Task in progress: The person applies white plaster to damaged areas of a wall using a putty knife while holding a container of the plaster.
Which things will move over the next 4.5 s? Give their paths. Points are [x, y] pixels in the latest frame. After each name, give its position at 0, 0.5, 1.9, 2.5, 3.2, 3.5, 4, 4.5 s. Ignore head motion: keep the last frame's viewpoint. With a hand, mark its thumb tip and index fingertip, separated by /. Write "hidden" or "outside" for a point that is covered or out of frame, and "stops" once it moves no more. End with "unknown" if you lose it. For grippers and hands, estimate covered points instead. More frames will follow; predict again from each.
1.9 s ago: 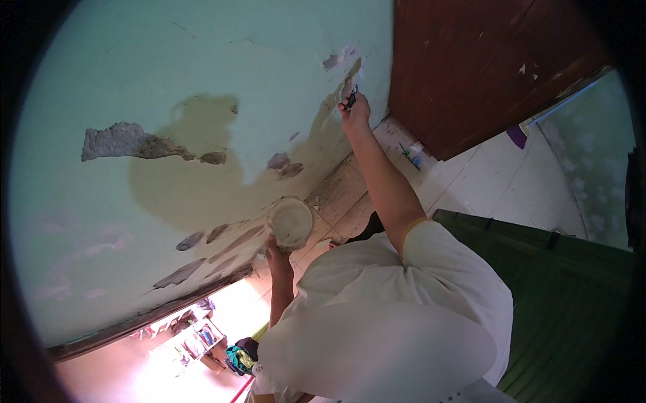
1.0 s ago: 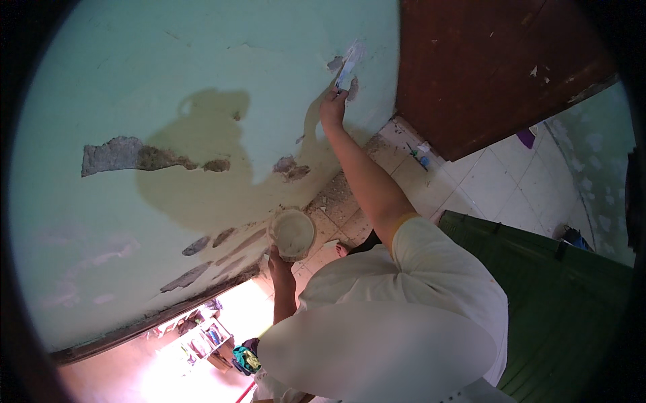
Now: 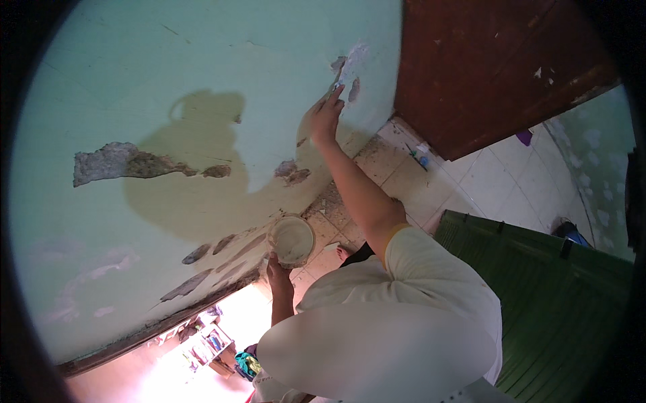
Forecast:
round white plastic tub of plaster: [291, 241] [294, 235] [301, 241] [300, 237] [304, 230] [302, 233] [276, 220] [281, 223]
putty knife with dark handle: [336, 83] [352, 72] [348, 88] [351, 92] [355, 78] [355, 96] [315, 211] [281, 234]
left hand: [270, 253]/[281, 246] [271, 248]/[285, 240] [278, 252]/[288, 245] [275, 248]/[285, 242] [280, 243]/[291, 235] [278, 247]/[289, 238] [259, 238]/[261, 229] [265, 240]/[258, 226]
right hand: [324, 104]/[344, 89] [340, 93]/[357, 79] [329, 108]/[350, 97] [333, 109]/[354, 99] [349, 97]/[358, 87] [356, 115]/[352, 111] [353, 205]/[353, 205] [291, 229]/[296, 219]

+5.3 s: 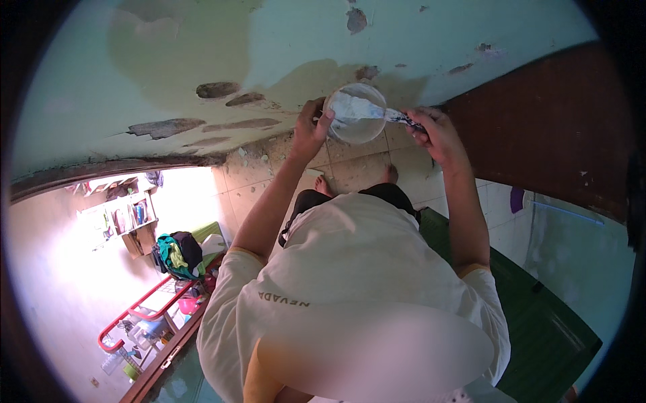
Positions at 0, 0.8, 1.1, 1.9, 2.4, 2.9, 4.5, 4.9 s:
round white plastic tub of plaster: [355, 114] [359, 107] [370, 107] [332, 104] [347, 105] stops
putty knife with dark handle: [380, 113] [471, 94] [474, 77] [458, 44] [460, 59] [449, 57] [462, 56] [468, 65]
left hand: [332, 111]/[326, 100] [337, 96]/[340, 98] [349, 93]/[352, 94] [310, 91]/[317, 97] [328, 89]/[331, 95] stops
right hand: [412, 112]/[404, 115] [473, 116]/[467, 112] [466, 86]/[466, 85] [437, 40]/[451, 47] [439, 59]/[450, 64] [429, 61]/[442, 64] [439, 61]/[452, 62] [447, 67]/[460, 70]

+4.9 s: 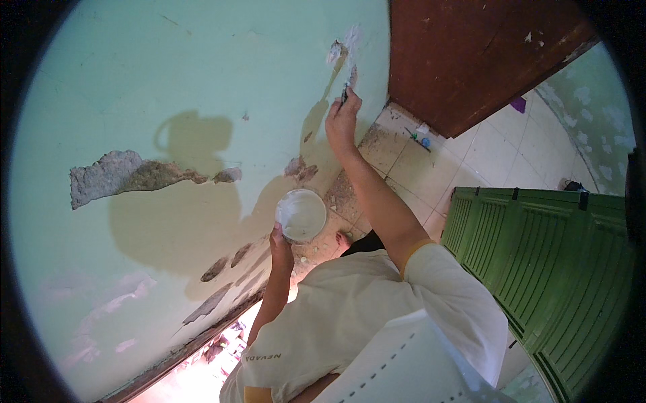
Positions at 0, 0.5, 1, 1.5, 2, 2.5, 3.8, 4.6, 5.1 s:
putty knife with dark handle: [348, 78] [349, 74] [348, 78] [331, 81] [329, 81] [325, 79] [349, 38] [339, 23] [334, 21]
right hand: [336, 101]/[348, 89] [335, 94]/[348, 84] [334, 98]/[346, 88] [316, 102]/[331, 91] [314, 100]/[327, 92] [315, 101]/[325, 93] [348, 20]/[352, 27] outside/[342, 9] outside/[336, 6]

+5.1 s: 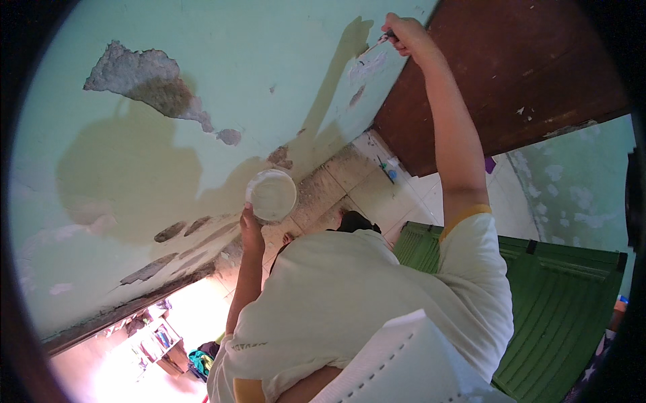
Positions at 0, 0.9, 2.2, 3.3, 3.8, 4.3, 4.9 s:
round white plastic tub of plaster: [272, 195] [274, 193] [276, 190] [274, 195] [272, 193] [272, 190] [294, 171]
putty knife with dark handle: [378, 43] [376, 55] [368, 78] [353, 78] [355, 75] [362, 98] [316, 174]
left hand: [245, 205]/[254, 200] [247, 201]/[257, 195] [250, 195]/[256, 188] [249, 201]/[258, 194] [246, 198]/[255, 192] [245, 195]/[254, 189] [267, 171]/[268, 164]
right hand: [385, 22]/[386, 33] [385, 33]/[382, 43] [352, 96]/[371, 82] [334, 99]/[355, 87] [331, 96]/[358, 84] [354, 124]/[366, 109] [340, 169]/[342, 171]

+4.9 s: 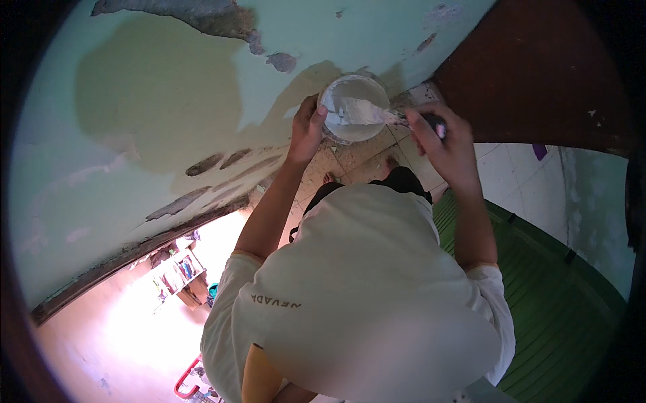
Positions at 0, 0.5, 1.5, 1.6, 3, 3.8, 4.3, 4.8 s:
round white plastic tub of plaster: [353, 109] [359, 111] [345, 109] [343, 112] [329, 128] [320, 131] stops
putty knife with dark handle: [384, 116] [386, 99] [451, 70] [464, 63] [460, 10] outside outside [457, 0]
left hand: [323, 105]/[323, 98] [333, 107]/[331, 94] [313, 104]/[324, 105] [312, 107]/[323, 108] [296, 131]/[307, 128] [287, 138]/[300, 134] stops
right hand: [414, 115]/[413, 118] [414, 80]/[403, 91] [486, 94]/[475, 91] [495, 88]/[483, 83] outside/[470, 5] outside outside outside

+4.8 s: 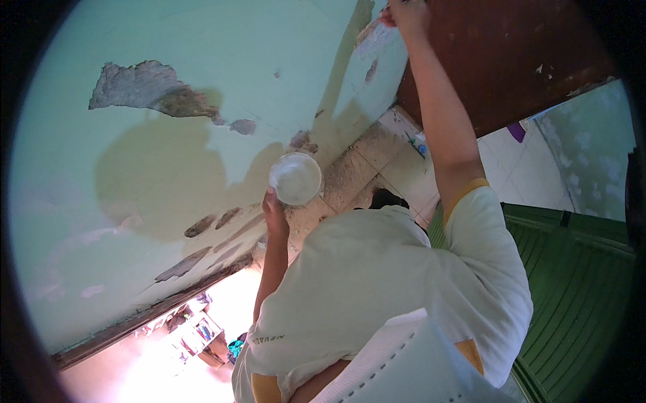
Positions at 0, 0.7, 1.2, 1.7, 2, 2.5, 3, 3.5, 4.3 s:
round white plastic tub of plaster: [296, 178] [304, 174] [312, 168] [321, 168] [324, 170] [319, 166] [311, 181] [305, 187] [325, 178]
putty knife with dark handle: [376, 23] [392, 29] [393, 33] [394, 32] [414, 19] [410, 52] [380, 45] [392, 43] [414, 65]
left hand: [268, 189]/[280, 182] [276, 183]/[286, 177] [286, 176]/[294, 172] [293, 176]/[297, 175] [296, 179]/[301, 175] [290, 173]/[298, 168] [284, 190]/[294, 183] [280, 200]/[287, 192] [303, 187]/[305, 185]
right hand: outside/[393, 8] outside/[409, 16] [403, 5]/[408, 20] [405, 1]/[409, 16] outside/[434, 6] [411, 58]/[411, 55] [375, 57]/[383, 49] [392, 53]/[398, 46] [419, 85]/[416, 79]

